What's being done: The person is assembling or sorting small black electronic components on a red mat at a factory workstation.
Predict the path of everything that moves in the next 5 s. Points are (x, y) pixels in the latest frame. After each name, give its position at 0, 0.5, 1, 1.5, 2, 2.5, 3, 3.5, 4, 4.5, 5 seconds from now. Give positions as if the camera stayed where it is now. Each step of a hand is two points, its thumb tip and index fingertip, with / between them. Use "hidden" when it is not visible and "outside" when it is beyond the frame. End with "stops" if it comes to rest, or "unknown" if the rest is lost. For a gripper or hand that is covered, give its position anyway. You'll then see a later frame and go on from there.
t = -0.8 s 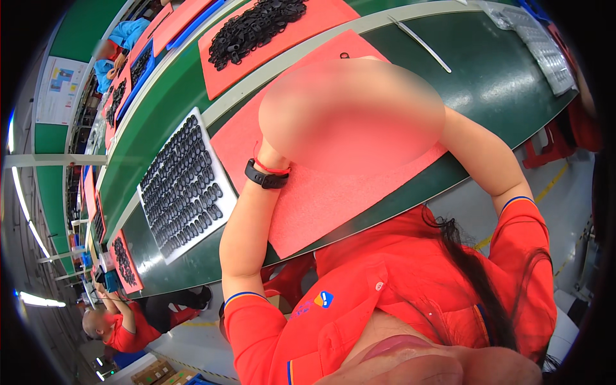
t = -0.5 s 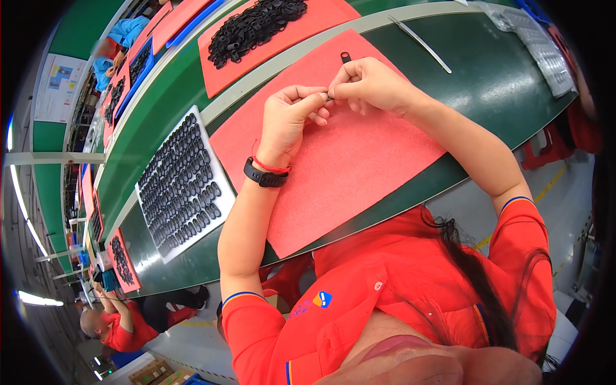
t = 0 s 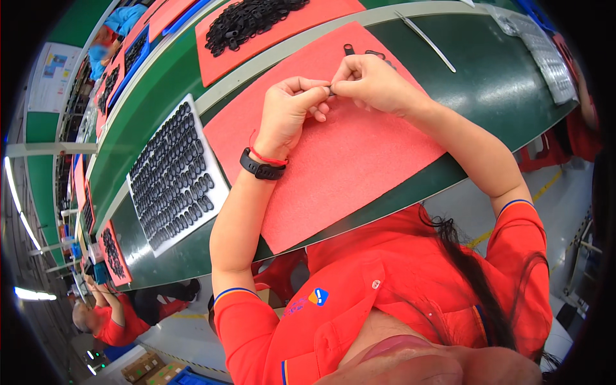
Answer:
small black oval component: (330, 91) (255, 134) (210, 187) hidden hidden hidden hidden hidden hidden hidden hidden
small black oval component: (348, 50) (348, 50) (351, 47) (354, 44) (331, 47) (318, 87) (300, 71) (298, 72) (308, 79) (306, 81) (311, 79)
left hand: (326, 87)/(328, 85) (252, 121)/(258, 114) (208, 186)/(206, 180) (311, 96)/(308, 88) (344, 82)/(342, 79) (314, 80)/(313, 73) (298, 71)/(298, 69) (301, 73)/(299, 66) (309, 74)/(310, 72) stops
right hand: (335, 85)/(340, 87) (339, 60)/(342, 64) (357, 51)/(362, 52) (353, 51)/(359, 42) (344, 57)/(338, 52) (339, 91)/(340, 82) (345, 84)/(342, 82) (338, 83)/(330, 82) (329, 76)/(325, 74) (324, 82)/(321, 79) (329, 72)/(328, 69)

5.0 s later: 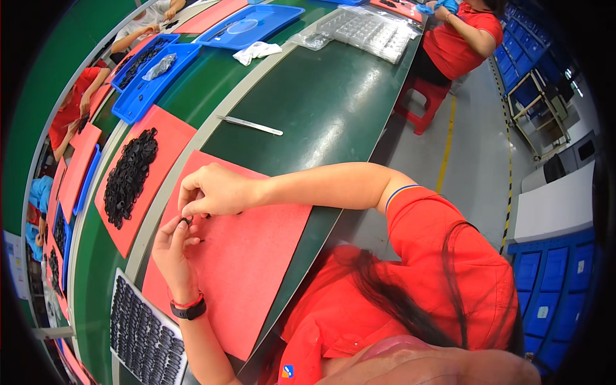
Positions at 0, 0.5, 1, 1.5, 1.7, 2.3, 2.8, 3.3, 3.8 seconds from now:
small black oval component: (186, 221) (190, 217) (195, 213) (197, 213) (198, 214) (202, 217) (204, 219) (199, 216) (179, 331)
left hand: (180, 223)/(180, 216) (184, 217)/(186, 211) (187, 216)/(191, 209) (191, 216)/(192, 211) (190, 217)/(192, 212) (195, 220)/(195, 214) (198, 221)/(199, 214) (190, 224)/(193, 218) (171, 327)/(169, 324)
right hand: (189, 214)/(189, 210) (192, 198)/(198, 197) (194, 204)/(200, 200) (196, 203)/(202, 199) (196, 204)/(201, 199) (200, 213)/(203, 208) (204, 215)/(208, 210) (198, 214)/(202, 210) (198, 231)/(197, 225)

